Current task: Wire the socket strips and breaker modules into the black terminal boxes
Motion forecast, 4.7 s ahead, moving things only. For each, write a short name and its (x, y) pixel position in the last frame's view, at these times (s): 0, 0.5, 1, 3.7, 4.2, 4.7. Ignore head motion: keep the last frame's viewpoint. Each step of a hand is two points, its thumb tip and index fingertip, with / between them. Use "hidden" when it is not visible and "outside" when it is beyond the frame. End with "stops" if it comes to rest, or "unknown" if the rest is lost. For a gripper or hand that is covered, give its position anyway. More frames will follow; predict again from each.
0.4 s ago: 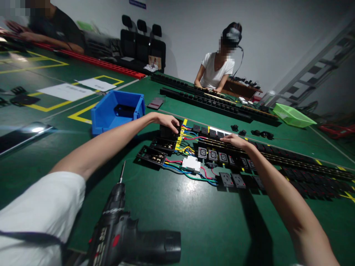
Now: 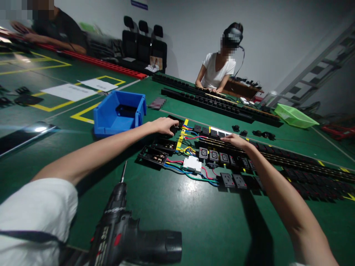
black socket strip with coloured wires: (258, 152) (260, 153) (262, 152) (260, 211) (261, 212) (252, 207)
left hand: (174, 135)/(178, 127) (174, 140)/(184, 125) (205, 141)/(202, 131) (176, 202)/(187, 188) (181, 207)/(188, 190) (182, 206)/(183, 188)
right hand: (220, 140)/(224, 144) (222, 138)/(226, 143) (215, 132)/(219, 139) unknown

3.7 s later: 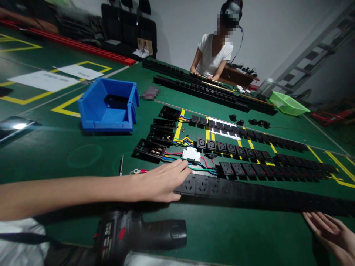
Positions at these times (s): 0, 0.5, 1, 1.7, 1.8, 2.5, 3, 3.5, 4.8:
black socket strip with coloured wires: (261, 197) (260, 196) (252, 193) (252, 193) (252, 193) (251, 193) (249, 194) (255, 193) (263, 195)
black cordless drill: (129, 232) (129, 232) (129, 232) (129, 232) (129, 232) (129, 232) (129, 232) (117, 203) (113, 210)
left hand: (179, 194)/(189, 179) (183, 197)/(189, 180) (184, 196)/(184, 179) (183, 197)/(181, 180) (183, 197)/(181, 180) (166, 195)/(168, 177) (142, 191)/(150, 176) (153, 252)/(162, 228) (171, 127)/(172, 120)

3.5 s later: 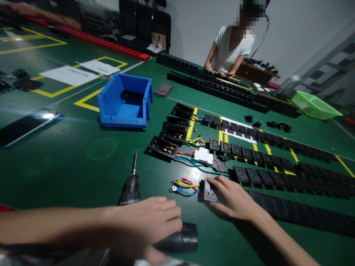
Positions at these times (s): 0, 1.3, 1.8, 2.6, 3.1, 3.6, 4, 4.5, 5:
black socket strip with coloured wires: (277, 207) (287, 211) (287, 209) (283, 209) (282, 208) (281, 208) (280, 209) (277, 207) (275, 204)
black terminal box: (177, 122) (181, 122) (177, 122) (174, 143) (166, 182) (169, 182) stops
black cordless drill: (132, 199) (128, 207) stops
left hand: (165, 254)/(174, 230) (185, 126)/(186, 119) (185, 125)/(186, 118) (175, 153)/(185, 137) (164, 188)/(175, 176) (166, 189)/(177, 176) (166, 190)/(177, 177) (168, 189)/(179, 177) (169, 188)/(179, 176)
right hand: (212, 203)/(207, 179) (218, 203)/(215, 179) (218, 203)/(215, 179) (218, 203)/(215, 179) (218, 203)/(215, 179) (217, 203)/(215, 178) (209, 200)/(202, 182) (190, 190)/(186, 185) (190, 191)/(187, 185)

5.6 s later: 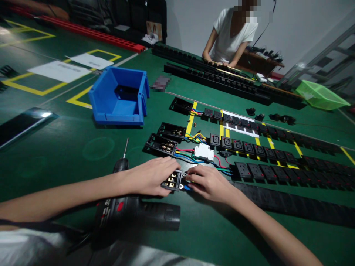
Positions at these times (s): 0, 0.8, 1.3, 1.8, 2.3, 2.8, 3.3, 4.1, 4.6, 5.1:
black socket strip with coloured wires: (277, 200) (275, 199) (275, 199) (274, 199) (274, 199) (275, 200) (275, 200) (276, 201) (282, 204) (289, 207)
black terminal box: (170, 180) (170, 180) (173, 181) (175, 181) (176, 182) (177, 183) (177, 183) (177, 183) (171, 182) (171, 182)
left hand: (170, 187)/(178, 174) (167, 190)/(171, 174) (171, 193)/(173, 176) (175, 196)/(177, 176) (176, 196)/(179, 176) (174, 195)/(180, 176) (176, 196)/(180, 176) (175, 195)/(181, 176) (188, 137)/(189, 132) (189, 122)/(191, 120)
right hand: (191, 187)/(187, 181) (194, 183)/(189, 182) (189, 190)/(188, 182) (188, 191)/(191, 182) (190, 192)/(188, 182) (190, 194)/(192, 186) (193, 195)/(192, 186) (194, 195)/(194, 188) (195, 191)/(195, 188) (196, 191)/(196, 188)

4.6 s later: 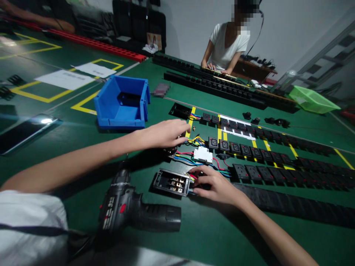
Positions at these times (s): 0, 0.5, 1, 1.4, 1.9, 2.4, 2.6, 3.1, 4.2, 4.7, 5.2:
black cordless drill: (128, 207) (128, 207) (128, 207) (128, 207) (117, 210) (115, 214) (118, 225) (239, 212) (241, 201) stops
left hand: (187, 140)/(188, 135) (188, 126)/(190, 124) (187, 124)/(187, 126) (181, 145)/(183, 146) (177, 150)/(179, 151) (176, 148)/(177, 150) (175, 146)/(176, 148) (172, 138)/(175, 137) (182, 160)/(185, 158) (181, 159)/(185, 157) (179, 161)/(185, 157)
right hand: (195, 192)/(194, 189) (195, 192)/(195, 189) (196, 191)/(196, 189) (178, 204)/(172, 188) (133, 216)/(126, 193) (135, 230)/(123, 204) (136, 259)/(131, 212) (238, 237)/(218, 213) (245, 217)/(224, 208) (244, 216)/(226, 207) (241, 215)/(223, 209)

